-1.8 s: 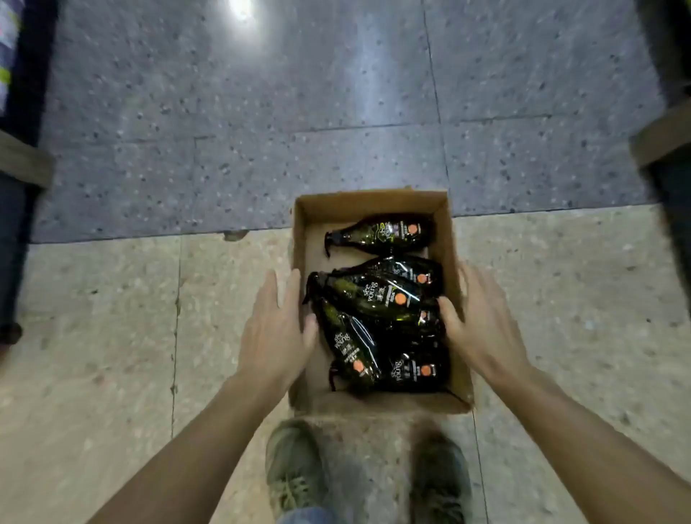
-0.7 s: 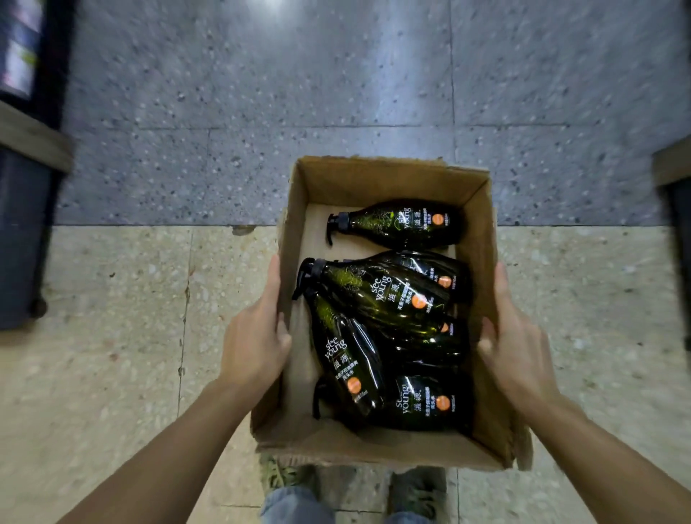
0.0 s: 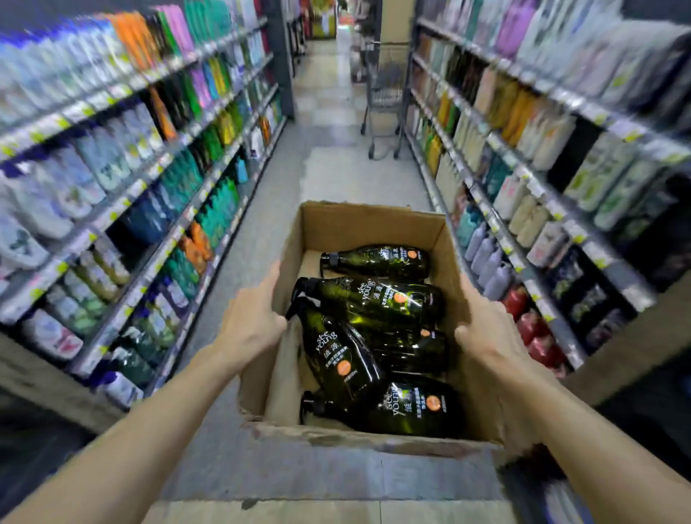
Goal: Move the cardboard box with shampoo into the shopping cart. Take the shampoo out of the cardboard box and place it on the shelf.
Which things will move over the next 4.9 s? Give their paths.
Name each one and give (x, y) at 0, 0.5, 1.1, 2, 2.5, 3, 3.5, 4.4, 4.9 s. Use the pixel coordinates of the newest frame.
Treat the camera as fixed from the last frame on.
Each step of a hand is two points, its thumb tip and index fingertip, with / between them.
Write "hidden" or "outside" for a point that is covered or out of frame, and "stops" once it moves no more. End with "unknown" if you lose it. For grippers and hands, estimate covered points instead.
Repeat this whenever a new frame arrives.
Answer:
open cardboard box: (373, 330) (355, 182) (381, 98) (390, 45) (393, 37) (390, 37) (389, 54) (384, 100) (385, 95)
dark green pump shampoo bottle: (337, 354) (327, 186) (366, 94) (380, 42) (385, 35) (384, 33) (385, 51) (380, 98) (381, 98)
dark green pump shampoo bottle: (376, 297) (361, 170) (384, 90) (392, 40) (395, 35) (392, 35) (387, 54) (382, 102) (383, 97)
dark green pump shampoo bottle: (380, 260) (370, 158) (389, 88) (394, 40) (396, 34) (395, 34) (391, 51) (384, 97) (384, 92)
dark green pump shampoo bottle: hidden hidden hidden hidden hidden hidden (395, 52) (387, 98) (387, 94)
dark green pump shampoo bottle: (402, 346) (383, 201) (397, 107) (399, 53) (400, 45) (397, 43) (395, 59) (390, 105) (391, 106)
dark green pump shampoo bottle: (399, 405) (376, 211) (393, 107) (397, 50) (399, 42) (395, 41) (393, 57) (389, 105) (390, 106)
left hand: (275, 313)/(277, 252) (292, 162)/(296, 125) (339, 89)/(343, 67) (365, 41)/(367, 29) (370, 38)/(372, 26) (373, 37)/(375, 28) (376, 56)/(375, 50) (373, 102)/(368, 101) (378, 96)/(378, 97)
right hand: (463, 329)/(461, 261) (428, 190)/(429, 152) (424, 104)/(422, 76) (417, 49)/(416, 32) (414, 42)/(414, 28) (409, 41)/(410, 30) (404, 59)/(404, 50) (398, 104)/(398, 99) (390, 90)/(391, 92)

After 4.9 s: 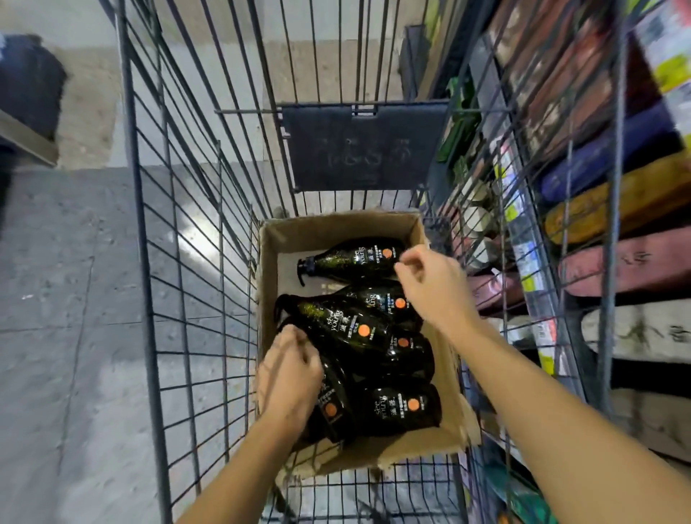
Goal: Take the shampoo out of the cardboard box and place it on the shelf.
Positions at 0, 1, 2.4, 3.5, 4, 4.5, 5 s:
dark green pump shampoo bottle: (327, 391) (433, 276) hidden hidden hidden hidden hidden
dark green pump shampoo bottle: (343, 326) (639, 210) hidden hidden hidden hidden hidden
left hand: (308, 341)/(306, 334) (499, 313)/(402, 261) unknown
right hand: (397, 266)/(400, 258) (559, 276)/(605, 253) unknown

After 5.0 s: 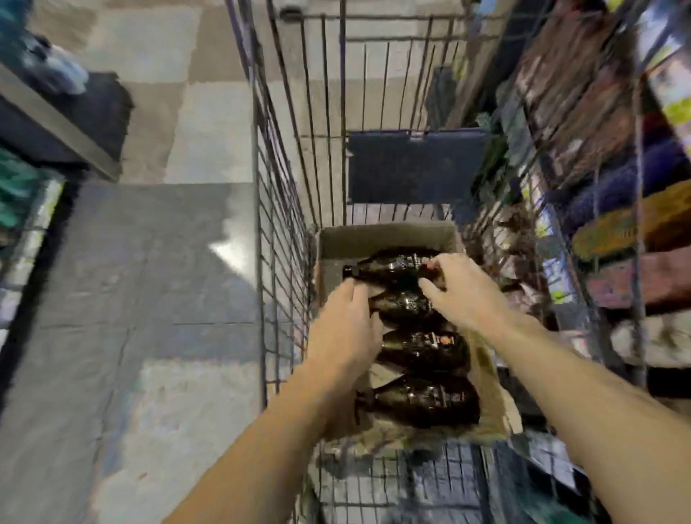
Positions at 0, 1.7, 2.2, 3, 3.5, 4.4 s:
dark green pump shampoo bottle: (397, 267) (375, 268) (587, 115) hidden hidden hidden
dark green pump shampoo bottle: (399, 305) (387, 309) (479, 148) hidden hidden hidden
left hand: (377, 312)/(370, 295) (370, 282)/(349, 310) (513, 73)/(444, 47) unknown
right hand: (419, 279)/(429, 268) (379, 288)/(391, 248) (550, 146)/(581, 125) unknown

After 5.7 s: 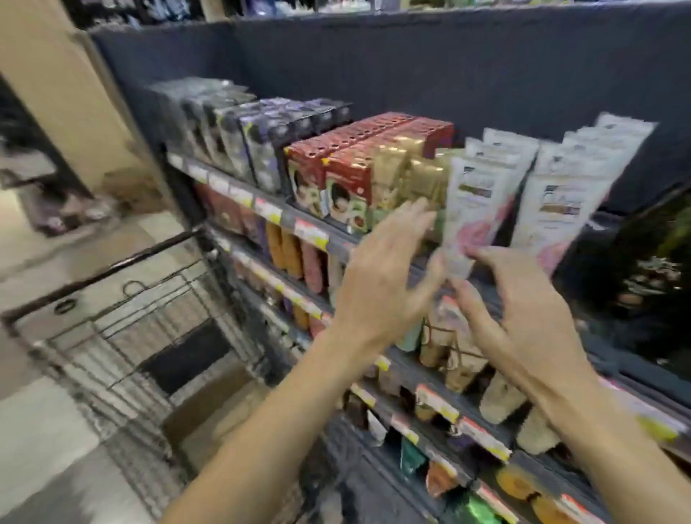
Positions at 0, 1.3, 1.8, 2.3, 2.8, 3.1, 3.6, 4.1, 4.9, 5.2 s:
dark green pump shampoo bottle: hidden (250, 440) (251, 413) (243, 391) (262, 333) (433, 310) outside outside outside outside
dark green pump shampoo bottle: hidden (280, 452) (254, 444) (231, 421) (217, 357) (344, 323) outside outside (676, 287) (675, 280)
left hand: (437, 248)/(431, 214) (273, 455)/(266, 471) (237, 428)/(231, 437) (228, 394)/(217, 391) (221, 307)/(217, 301) (376, 260)/(362, 227) outside outside outside outside
right hand: (455, 280)/(463, 260) (252, 447)/(252, 431) (244, 422)/(257, 404) (235, 397)/(249, 384) (231, 338)/(275, 312) (391, 311)/(451, 286) outside outside outside outside

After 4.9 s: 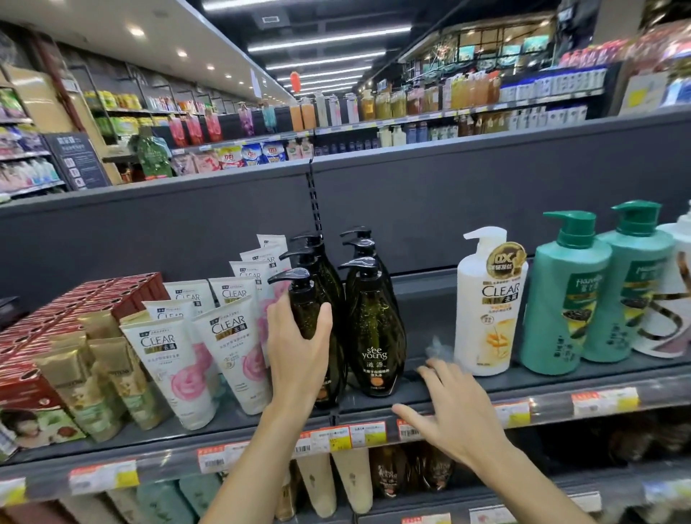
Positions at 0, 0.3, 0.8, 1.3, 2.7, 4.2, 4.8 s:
dark green pump shampoo bottle: (374, 335) (374, 335) (374, 335) (374, 335) (382, 335) stops
dark green pump shampoo bottle: (313, 346) (314, 339) (314, 340) (315, 338) (309, 338) (321, 336) (322, 333)
left hand: (325, 303)/(297, 281) (324, 300)/(285, 285) (268, 328)/(262, 308) (286, 334)/(276, 325) (336, 358)/(280, 319) (293, 312)/(294, 300) (342, 339)/(301, 303)
right hand: (397, 401)/(423, 379) (396, 400)/(420, 377) (424, 327)/(414, 320) (401, 288)/(385, 295) (400, 278)/(398, 276) (413, 321)/(394, 313) (406, 335)/(397, 320)

